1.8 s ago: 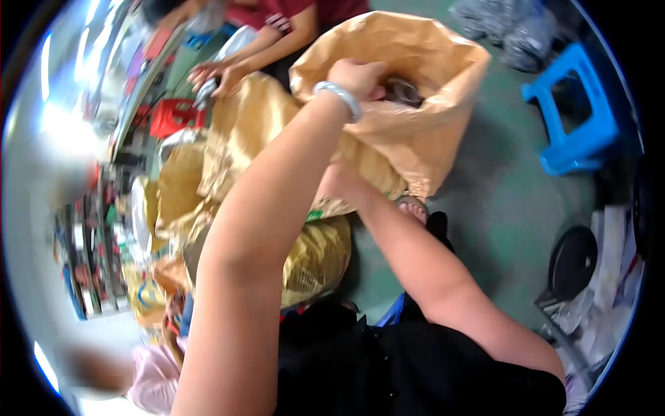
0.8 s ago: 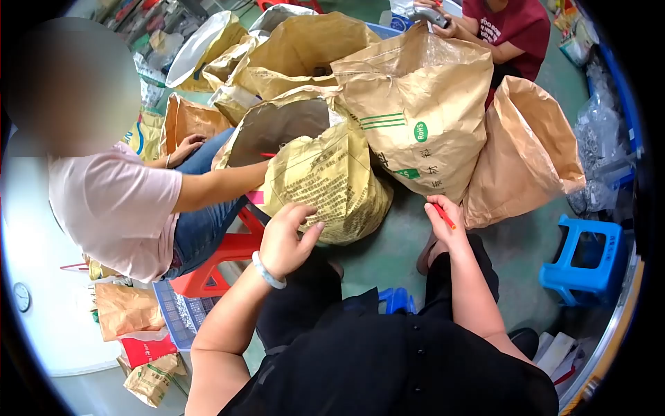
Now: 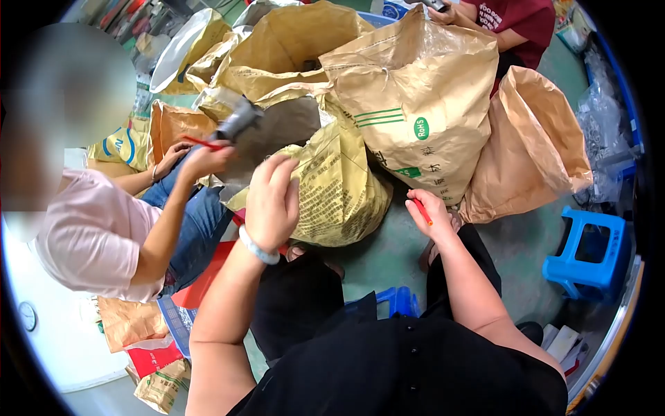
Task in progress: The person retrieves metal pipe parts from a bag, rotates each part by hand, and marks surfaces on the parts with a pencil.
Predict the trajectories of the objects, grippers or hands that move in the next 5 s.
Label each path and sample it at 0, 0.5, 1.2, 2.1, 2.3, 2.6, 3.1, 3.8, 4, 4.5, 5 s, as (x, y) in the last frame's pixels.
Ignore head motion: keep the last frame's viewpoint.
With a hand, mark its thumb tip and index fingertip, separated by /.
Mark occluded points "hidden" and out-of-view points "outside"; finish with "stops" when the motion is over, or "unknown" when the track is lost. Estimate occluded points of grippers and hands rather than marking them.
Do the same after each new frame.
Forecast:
red pencil: (422, 210) (425, 206) (430, 204) (429, 201) (434, 206) (452, 250) outside outside outside outside outside
grey metal elbow pipe: hidden hidden hidden (297, 152) (274, 145) (199, 178) outside outside outside outside outside
left hand: (293, 180)/(295, 162) (310, 168)/(305, 165) (301, 158)/(292, 154) (299, 159)/(286, 149) (275, 155)/(262, 144) (203, 174)/(203, 158) outside outside outside outside outside/(312, 404)
right hand: (409, 203)/(411, 194) (412, 198)/(413, 189) (417, 200)/(418, 191) (416, 195)/(418, 187) (420, 199)/(421, 189) (434, 232)/(429, 219) outside outside outside outside outside

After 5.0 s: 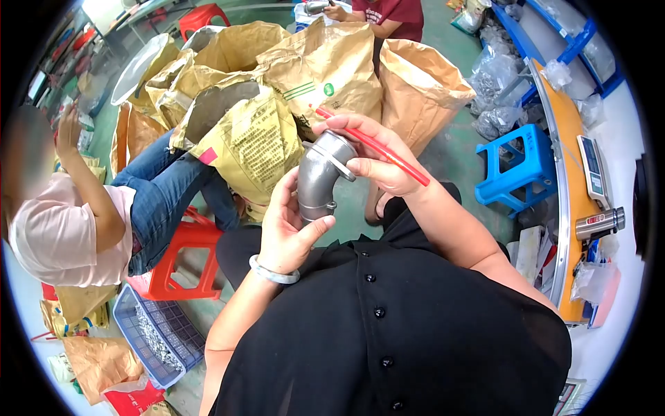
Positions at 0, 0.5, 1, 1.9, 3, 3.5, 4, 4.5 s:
red pencil: (374, 145) (367, 149) (386, 180) (380, 193) (385, 216) (383, 222) (381, 221) (391, 194)
grey metal elbow pipe: (320, 175) (317, 195) (300, 196) (297, 198) (297, 201) (297, 201) (297, 200) (293, 195)
left hand: (334, 220)/(302, 167) (330, 221)/(322, 191) (325, 222)/(306, 186) stops
right hand: (352, 169)/(328, 122) (338, 147)/(317, 129) (340, 187)/(345, 177) (328, 197)/(334, 188) (332, 213)/(338, 207) (330, 217)/(336, 212) (330, 211)/(336, 205) (345, 187)/(341, 178)

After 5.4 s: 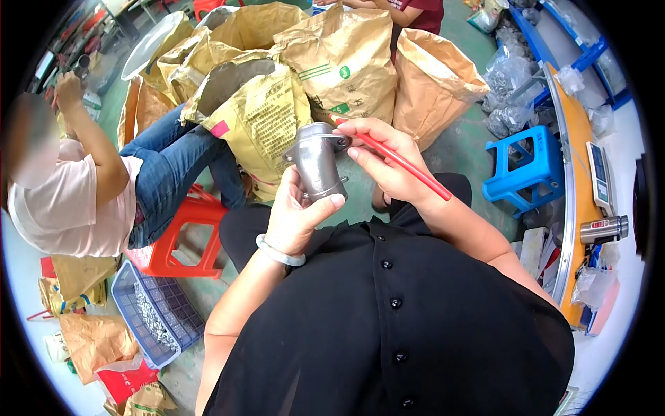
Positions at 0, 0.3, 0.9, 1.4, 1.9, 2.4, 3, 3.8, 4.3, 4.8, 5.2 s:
red pencil: (395, 156) (395, 155) (396, 157) (398, 156) (396, 159) (396, 155) (398, 154) (401, 156) (396, 163) (398, 161) (409, 160)
left hand: (343, 197)/(319, 161) (339, 195)/(320, 163) (309, 172)/(319, 160) (314, 178)/(322, 161) (304, 165)/(318, 162) (296, 166)/(318, 161) (320, 176)/(320, 159) (332, 185)/(317, 160) (333, 185)/(316, 160) (332, 185)/(317, 159) (325, 183)/(316, 161)
right hand: (354, 151)/(342, 129) (354, 152)/(344, 129) (354, 153)/(345, 131) (357, 151)/(348, 128) (355, 155)/(345, 133) (355, 152)/(344, 129) (358, 147)/(348, 126) (352, 168)/(346, 158) (348, 176)/(342, 165) (347, 166)/(347, 158) (357, 164)/(358, 160)

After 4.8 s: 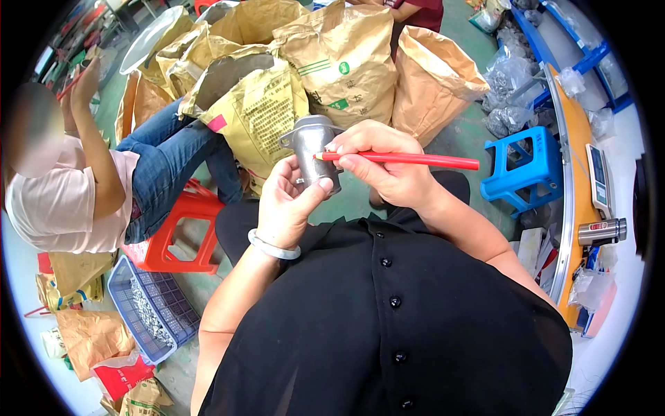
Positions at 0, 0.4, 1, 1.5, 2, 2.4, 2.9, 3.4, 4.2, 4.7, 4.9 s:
red pencil: (397, 158) (408, 158) (401, 168) (439, 136) (409, 167) (384, 169) (384, 173) (384, 173) (387, 161) (386, 159) (388, 155)
grey metal elbow pipe: (314, 153) (311, 153) (312, 154) (312, 153) (310, 152) (314, 157) (315, 168) (311, 172) (323, 166) stops
left hand: (329, 182)/(315, 155) (323, 179)/(314, 157) (327, 181)/(314, 157) (313, 182)/(312, 155) (299, 181)/(319, 158) (282, 177)/(329, 159) (282, 193)/(332, 164) (283, 204)/(326, 167) (290, 173)/(334, 169) (291, 170)/(339, 170) (296, 167)/(339, 170)
right hand: (345, 163)/(345, 154) (356, 160)/(357, 156) (347, 176)/(348, 172) (403, 121)/(387, 111) (371, 135)/(362, 122) (353, 153)/(344, 131) (357, 165)/(348, 149) (357, 178)/(352, 162) (358, 150)/(358, 137) (358, 148)/(358, 136) (361, 145)/(358, 134)

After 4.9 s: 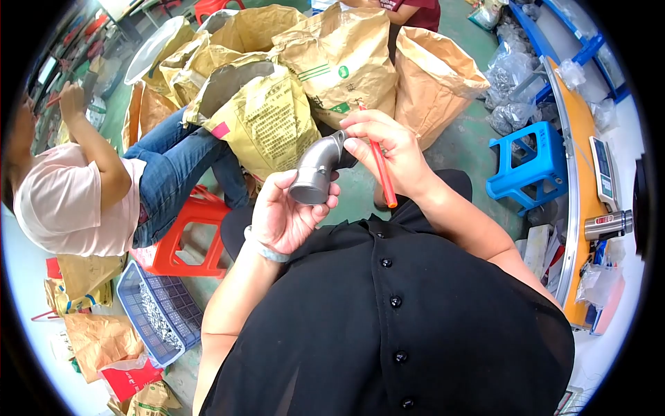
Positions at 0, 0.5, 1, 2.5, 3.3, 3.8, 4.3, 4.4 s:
red pencil: (378, 154) (380, 154) (384, 154) (400, 145) (426, 133) (434, 143) (431, 145) (423, 148)
grey metal elbow pipe: (319, 164) (324, 162) (324, 159) (326, 160) (334, 163) (334, 165) stops
left hand: (290, 169)/(331, 171) (300, 172)/(332, 170) (314, 178)/(332, 166) (330, 197)/(311, 159) (331, 199)/(319, 158) (330, 201)/(322, 160) (333, 207)/(320, 164) (333, 208)/(321, 166)
right hand: (351, 145)/(348, 135) (352, 142)/(349, 134) (354, 142)/(353, 131) (371, 133)/(363, 126) (391, 135)/(387, 120) (396, 150)/(398, 147) (395, 133)/(383, 119) (382, 140)/(376, 121)

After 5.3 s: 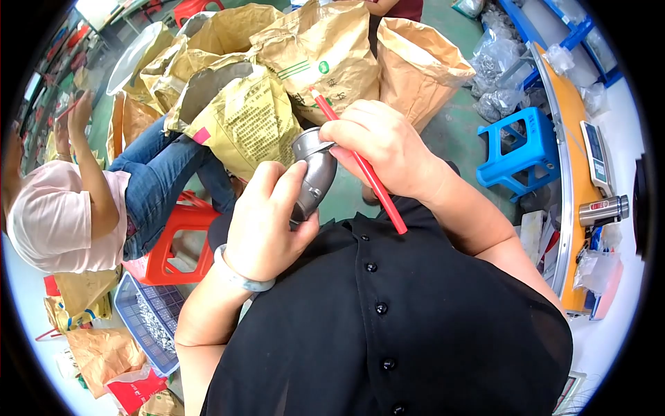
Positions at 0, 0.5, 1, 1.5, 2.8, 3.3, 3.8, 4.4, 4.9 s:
red pencil: (359, 159) (356, 164) (369, 156) (350, 158) (421, 144) (399, 171) (402, 171) (412, 165) (433, 145)
grey metal elbow pipe: (315, 173) (318, 175) (315, 175) (315, 179) (307, 170) (307, 173) (307, 175) (308, 172) (301, 171)
left hand: (307, 212)/(305, 164) (309, 213)/(309, 167) (307, 215)/(300, 170) (308, 216)/(300, 171) (299, 212)/(289, 166) (300, 214)/(290, 167) (301, 215)/(291, 170) (301, 215)/(289, 168) (298, 214)/(282, 169)
right hand: (342, 151)/(334, 135) (340, 152)/(333, 137) (352, 137)/(343, 121) (342, 152)/(333, 134) (370, 127)/(359, 115) (345, 166)/(347, 158) (347, 165)/(353, 160) (359, 158)/(366, 157) (390, 133)/(379, 127)

